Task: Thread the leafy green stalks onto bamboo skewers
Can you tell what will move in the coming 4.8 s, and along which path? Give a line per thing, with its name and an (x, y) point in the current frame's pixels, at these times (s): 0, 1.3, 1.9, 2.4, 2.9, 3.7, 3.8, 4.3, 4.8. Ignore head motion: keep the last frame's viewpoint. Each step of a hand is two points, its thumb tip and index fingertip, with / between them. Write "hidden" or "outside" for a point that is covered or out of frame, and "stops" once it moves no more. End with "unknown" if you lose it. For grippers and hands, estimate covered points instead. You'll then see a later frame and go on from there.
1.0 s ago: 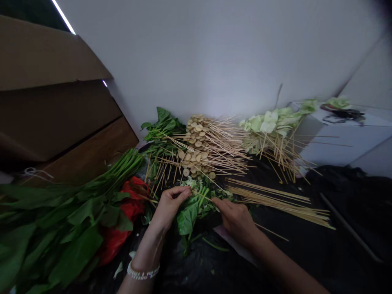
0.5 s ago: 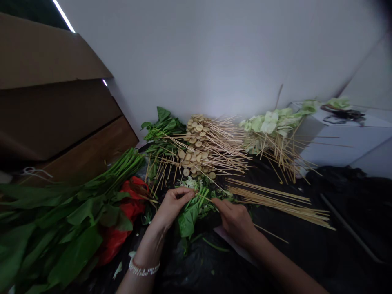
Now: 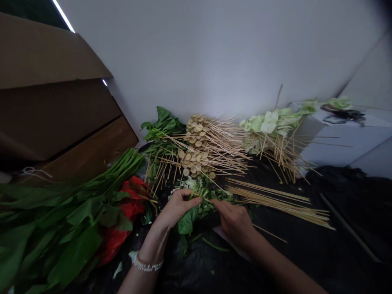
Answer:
bamboo skewer with leafy greens: (206, 199) (207, 200) (206, 199) (206, 200) (219, 186) (210, 194) (210, 196) (208, 198) (207, 199)
short green stem piece: (194, 239) (194, 239) (194, 239) (194, 239) (194, 239) (168, 178) (183, 184) (190, 185) (189, 188)
left hand: (206, 200)/(205, 200) (205, 199)/(203, 198) (198, 193)/(197, 196) (199, 196)/(199, 198) (194, 230)/(193, 232) (170, 185)/(168, 183) (182, 187)/(181, 184) (191, 188)/(190, 186) (191, 188)/(191, 194)
right hand: (222, 209)/(210, 202) (222, 210)/(209, 203) (221, 209)/(209, 203) (221, 210)/(208, 204) (230, 195)/(222, 190) (223, 203)/(213, 200) (221, 205)/(212, 201) (222, 206)/(211, 201) unknown

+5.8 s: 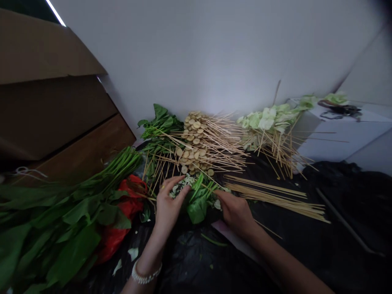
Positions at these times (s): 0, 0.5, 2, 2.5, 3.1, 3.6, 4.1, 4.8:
bamboo skewer with leafy greens: (207, 188) (212, 184) (206, 195) (204, 195) (205, 196) (205, 192) (202, 190) (195, 99)
curved green stem piece: (213, 241) hidden (193, 192) (193, 195) (193, 194) hidden hidden hidden
left hand: (190, 188)/(188, 182) (214, 245)/(223, 245) (189, 185)/(188, 182) (191, 187)/(190, 184) (194, 188)/(192, 187) (202, 200)/(202, 189) (194, 190)/(193, 180) (202, 196)/(203, 187)
right hand: (222, 200)/(211, 194) (225, 195)/(216, 189) (220, 204)/(209, 198) (220, 205)/(208, 199) (221, 206)/(207, 199) (218, 201)/(208, 197) (243, 218)/(233, 219) (212, 127)/(207, 125)

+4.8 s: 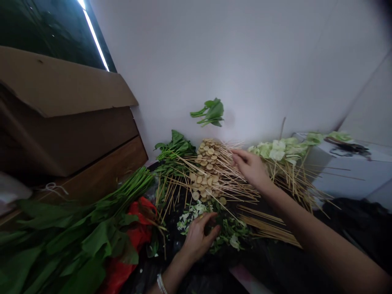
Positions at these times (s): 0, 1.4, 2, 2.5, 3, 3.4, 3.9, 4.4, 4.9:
long leafy green stalk: hidden hidden (115, 186) (138, 198) (169, 215) (204, 233) (222, 225) (238, 196) (226, 212)
left hand: (219, 227)/(219, 216) (217, 216)/(221, 216) (121, 187)/(118, 190) unknown
right hand: (233, 156)/(227, 153) (230, 253)/(227, 260) (229, 260)/(226, 265) (228, 258)/(226, 263) (229, 256)/(227, 262) (247, 269)/(228, 267) (240, 240)/(233, 241) (255, 222)/(256, 232) (246, 236)/(249, 243)

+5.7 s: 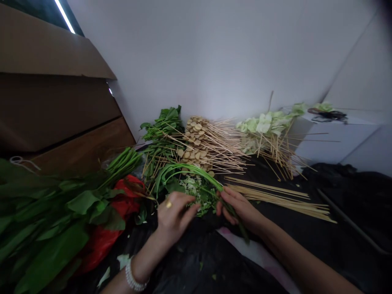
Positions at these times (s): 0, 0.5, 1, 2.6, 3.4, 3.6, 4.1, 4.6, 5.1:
long leafy green stalk: (207, 176) (208, 187) (206, 190) (205, 181) (205, 194) (205, 194) (203, 199) (206, 198) (207, 200)
bunch of green leaf sprigs: hidden hidden hidden (152, 197) (165, 198) (169, 199) (177, 199) (164, 190) (162, 193)
left hand: (187, 200)/(191, 198) (216, 216)/(219, 211) (215, 218)/(217, 221) (137, 178)/(144, 179) (190, 194)/(190, 190) (191, 196)/(193, 192) (181, 194)/(184, 200) (176, 185)/(177, 177) (174, 192)/(183, 184)
right hand: (220, 192)/(219, 199) (216, 198)/(207, 198) (210, 201)/(204, 203) (220, 198)/(210, 199) (215, 205)/(204, 205) (214, 207)/(205, 207) (212, 209)/(203, 209) (213, 209)/(206, 199) (214, 210)/(206, 197)

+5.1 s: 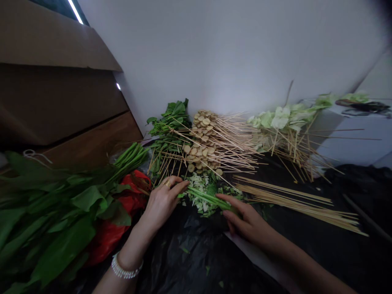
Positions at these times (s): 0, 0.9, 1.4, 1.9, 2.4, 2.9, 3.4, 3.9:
long leafy green stalk: (214, 200) (215, 190) (215, 192) (217, 210) (224, 217) (221, 209) (222, 194) (224, 182)
bunch of green leaf sprigs: (167, 191) (162, 196) hidden hidden hidden hidden (160, 197) (160, 180)
left hand: (179, 189)/(190, 182) (150, 172)/(157, 174) (185, 197)/(185, 198) (204, 205)/(214, 196) (217, 215)/(219, 209) (210, 198)/(212, 199) (162, 167)/(160, 169) (176, 175)/(175, 174)
right hand: (222, 211)/(214, 197) (226, 200)/(219, 202) (226, 200)/(220, 202) (221, 220)/(209, 207) (220, 222)/(217, 224) (221, 216)/(219, 223) (231, 202)/(223, 203) (238, 191)/(228, 197)

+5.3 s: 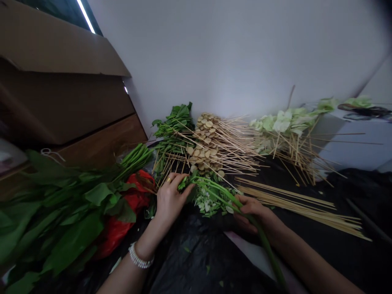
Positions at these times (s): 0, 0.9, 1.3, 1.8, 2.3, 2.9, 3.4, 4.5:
long leafy green stalk: (232, 197) (229, 205) (222, 229) (234, 194) (234, 195) (235, 193) (222, 201) (224, 194)
bunch of green leaf sprigs: (183, 185) (181, 188) (175, 184) (167, 181) (185, 190) (189, 196) (180, 211) (164, 196)
left hand: (191, 183)/(188, 176) (195, 187)/(190, 183) (188, 178)/(185, 171) (180, 174)/(180, 175) (198, 189)/(200, 186) (193, 193)/(195, 197) (180, 183)/(181, 189) (154, 172)/(153, 178)
right hand: (238, 208)/(239, 211) (237, 224)/(232, 220) (232, 247)/(225, 242) (239, 208)/(236, 208) (238, 207)/(236, 208) (236, 200)/(232, 200) (227, 207)/(224, 209) (229, 202)/(229, 207)

